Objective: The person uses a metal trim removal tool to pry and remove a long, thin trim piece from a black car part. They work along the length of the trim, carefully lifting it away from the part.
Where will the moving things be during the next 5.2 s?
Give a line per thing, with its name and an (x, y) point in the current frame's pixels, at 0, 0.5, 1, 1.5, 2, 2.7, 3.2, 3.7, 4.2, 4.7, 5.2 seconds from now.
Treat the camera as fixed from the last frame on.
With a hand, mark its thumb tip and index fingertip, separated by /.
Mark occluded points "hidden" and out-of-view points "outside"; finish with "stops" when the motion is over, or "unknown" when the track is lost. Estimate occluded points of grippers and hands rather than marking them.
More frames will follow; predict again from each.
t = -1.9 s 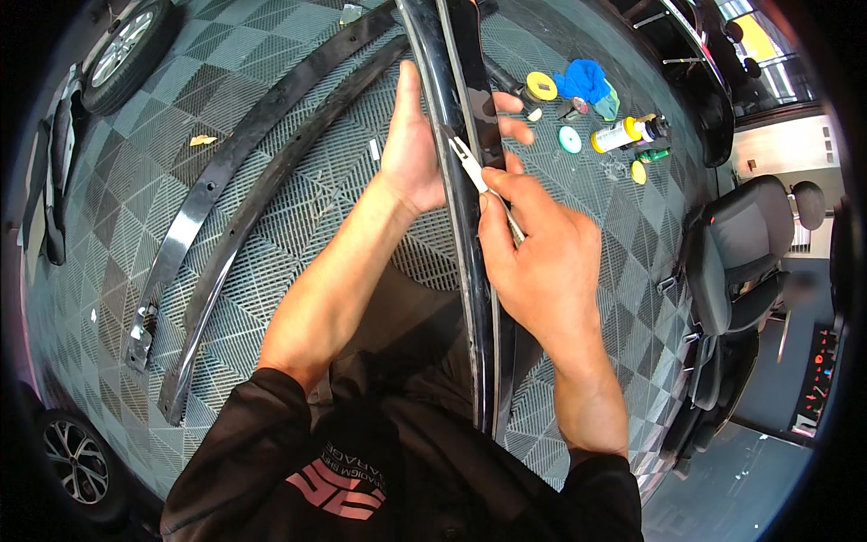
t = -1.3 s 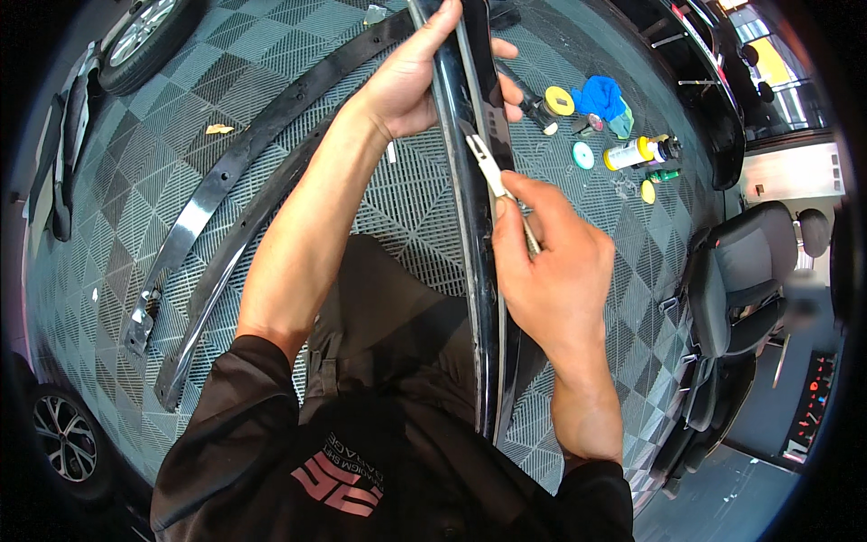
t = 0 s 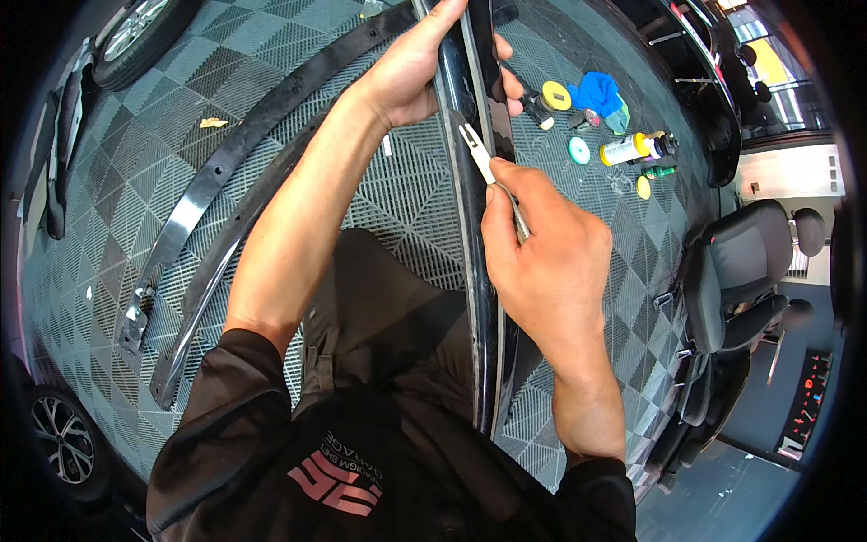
long glossy black car part with silver edging: (471, 206) (475, 213) (478, 219) (479, 225) (479, 229) (479, 236) (479, 239) (483, 231) (485, 243) (483, 249) (479, 252)
slim metal blade tool: (489, 176) (493, 184) (495, 199) (496, 210) (498, 224) (499, 242) (498, 261) (499, 281) (498, 303) (497, 322) (493, 337)
right hand: (498, 196)/(499, 171) (507, 208)/(505, 184) (509, 223)/(506, 199) (510, 233)/(508, 212) (512, 250)/(510, 229) (511, 270)/(510, 247) (510, 289)/(509, 266) (500, 320)/(508, 282) (500, 338)/(506, 306) (499, 355)/(507, 325) (497, 366)/(503, 339)

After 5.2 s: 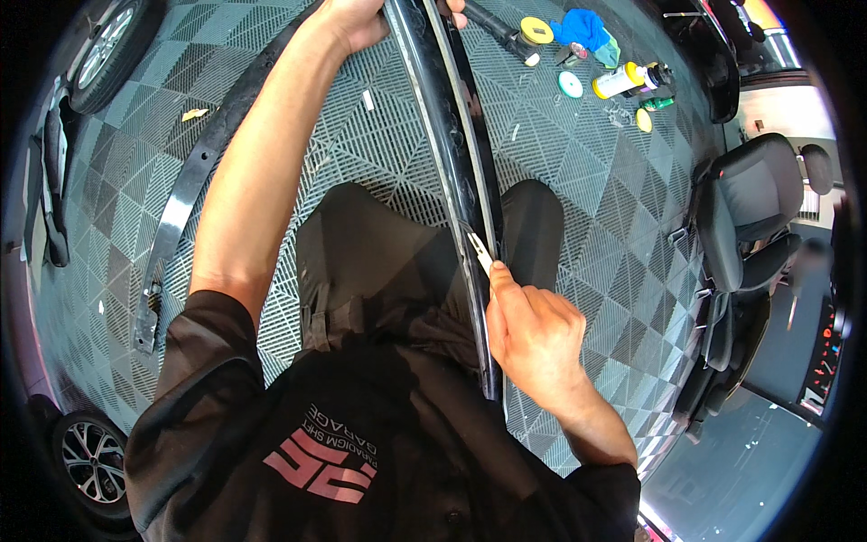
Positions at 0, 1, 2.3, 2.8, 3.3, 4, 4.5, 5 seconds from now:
long glossy black car part with silver edging: (459, 173) (458, 180) (440, 159) (436, 162) (429, 165) (436, 158) (432, 152) (426, 154)
slim metal blade tool: (488, 266) (489, 303) (519, 215) (510, 215) (501, 211) (506, 210) (504, 207) (498, 210)
thin silvery trim strip: hidden hidden hidden (445, 238) (420, 215) (365, 174) (415, 185) (412, 175)
left hand: outside outside (455, 234)/(442, 240) (438, 231)/(428, 235) (404, 221)/(403, 227) (286, 107)/(292, 126) (436, 199)/(406, 190) (396, 172)/(389, 171)
right hand: (496, 299)/(499, 266) (503, 331)/(501, 307) (462, 247)/(481, 183) (454, 238)/(480, 180) (454, 242)/(475, 187) (458, 243)/(475, 190) (455, 237)/(475, 182) (451, 241)/(469, 187)

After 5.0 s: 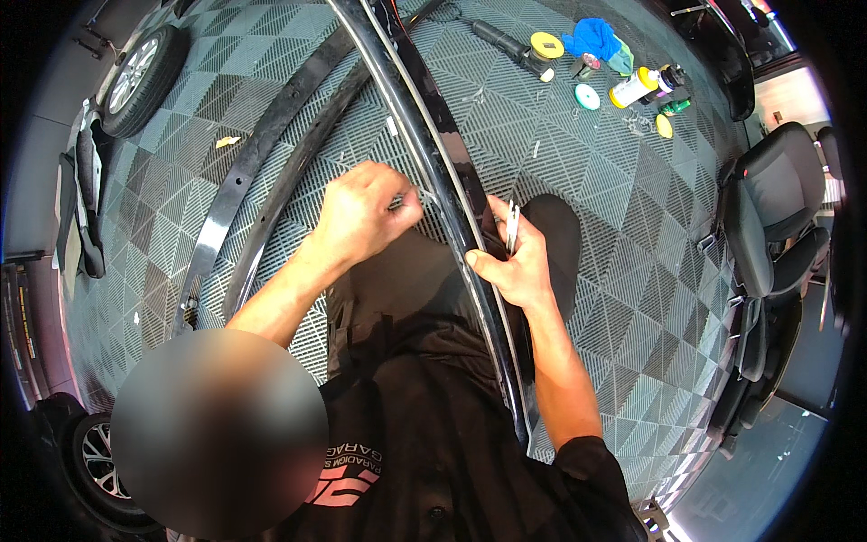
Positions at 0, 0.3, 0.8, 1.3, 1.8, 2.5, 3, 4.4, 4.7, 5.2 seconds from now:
long glossy black car part with silver edging: (440, 176) (447, 175) (439, 173) (437, 171) (435, 173) (445, 172) (435, 171) (436, 177) (435, 166) (477, 151)
slim metal blade tool: (512, 226) (519, 225) (514, 223) (513, 227) (507, 228) (518, 226) (512, 229) (514, 238) (516, 233) (547, 234)
thin silvery trim strip: (424, 196) (391, 170) (374, 179) (399, 182) (412, 196) (322, 104) (385, 132) (372, 119) (345, 93) hidden
left hand: (410, 194)/(402, 193) (369, 161)/(363, 164) (400, 167)/(373, 155) (442, 191)/(420, 187) (420, 192)/(411, 193) (255, 85)/(267, 93) (414, 143)/(385, 129) (398, 127)/(370, 125) (354, 94)/(347, 93) (303, 103)/(315, 91)
right hand: (467, 257)/(484, 205) (473, 256)/(489, 204) (468, 255)/(483, 206) (468, 256)/(484, 202) (464, 255)/(478, 203) (476, 254)/(493, 203) (469, 258)/(484, 206) (473, 269)/(487, 214) (473, 265)/(483, 209) (504, 266)/(518, 215)

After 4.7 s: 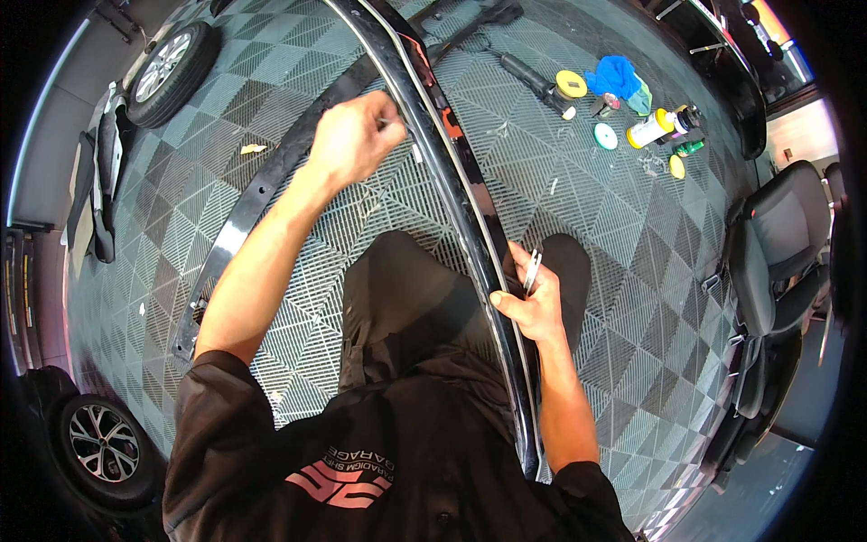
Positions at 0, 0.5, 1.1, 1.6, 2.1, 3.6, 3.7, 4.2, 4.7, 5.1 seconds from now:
long glossy black car part with silver edging: (462, 201) (502, 189) (561, 178) (558, 164) (564, 149) (465, 115) stops
slim metal blade tool: (532, 270) (561, 273) (591, 295) (590, 305) (594, 322) (498, 72) (490, 67) (445, 50) stops
left hand: (392, 124)/(385, 121) (337, 123)/(350, 113) (469, 137)/(471, 123) (554, 123)/(559, 129) (493, 38)/(548, 59) (363, 3)/outside (358, 2)/outside outside stops
right hand: (490, 297)/(503, 245) (519, 301)/(535, 252) (548, 309)/(562, 263) (544, 322)/(563, 274) (554, 340)/(563, 294) (513, 93)/(514, 77) (504, 90)/(504, 78) (457, 64)/(457, 46) stops

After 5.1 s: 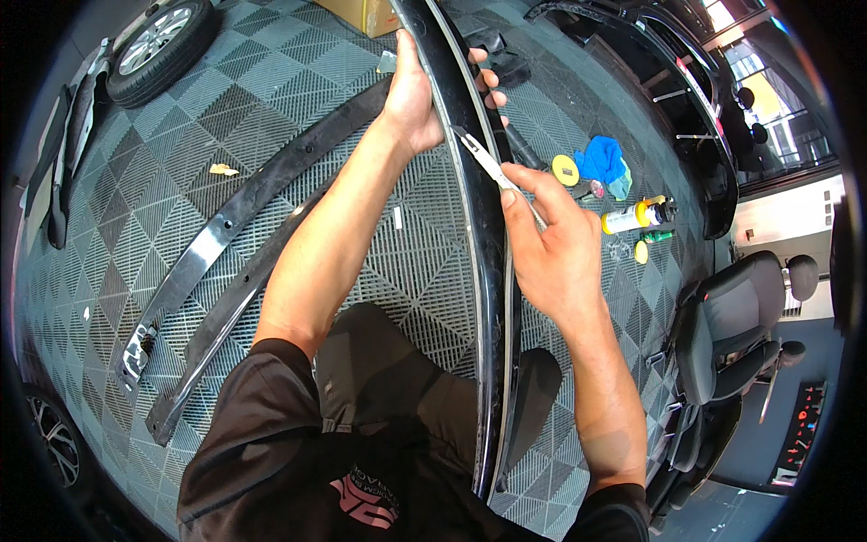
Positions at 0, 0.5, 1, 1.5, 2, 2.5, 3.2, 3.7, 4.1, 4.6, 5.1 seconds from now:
long glossy black car part with silver edging: (486, 230) (487, 232) (488, 235) (488, 234) (492, 233) (493, 238) (494, 242) (494, 243) (492, 249) (495, 255) (496, 262)
slim metal blade tool: (500, 178) (498, 177) (498, 183) (500, 196) (502, 189) (504, 200) (508, 215) (510, 232) (509, 248) (510, 268) (511, 284)
left hand: (394, 35)/(490, 56) (399, 27)/(494, 57) (398, 26)/(493, 57) (398, 27)/(492, 57) (402, 23)/(494, 56) (419, 16)/(494, 60) (419, 10)/(490, 57) stops
right hand: (511, 195)/(510, 173) (514, 200)/(510, 179) (510, 206)/(507, 185) (513, 218)/(508, 196) (516, 208)/(511, 186) unknown

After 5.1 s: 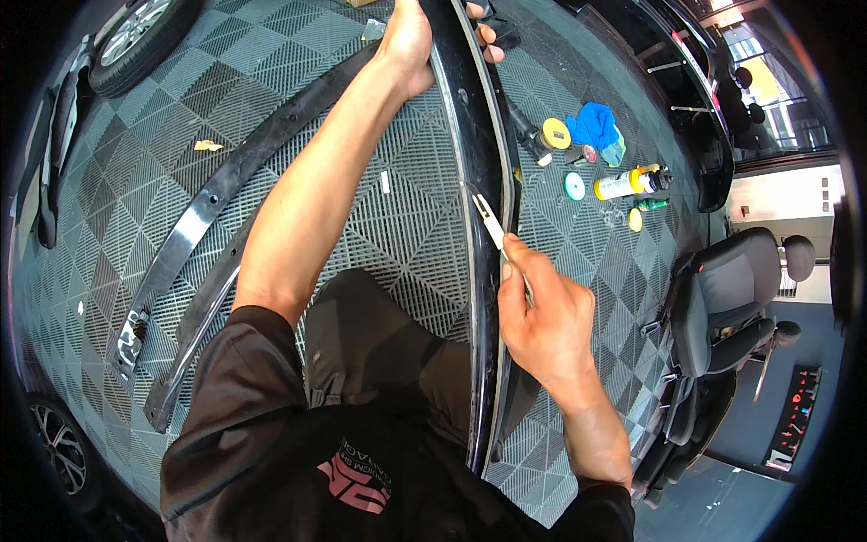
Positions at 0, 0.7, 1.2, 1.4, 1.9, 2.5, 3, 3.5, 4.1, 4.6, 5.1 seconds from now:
long glossy black car part with silver edging: (484, 217) (487, 211) (488, 217) (487, 219) (487, 230) (485, 238) stops
slim metal blade tool: (500, 238) (498, 264) (500, 284) (499, 291) (498, 312) (496, 336) (495, 351) (496, 358) (494, 362) (500, 349) (502, 350)
right hand: (512, 267)/(510, 244) (513, 292)/(510, 271) (512, 311)/(511, 291) (511, 319)/(511, 297) (509, 341)/(510, 317) (506, 363)/(507, 342) (504, 378)/(507, 359) (503, 383)/(507, 364) (498, 384)/(507, 367) (502, 369)/(511, 353) (506, 368)/(512, 351)

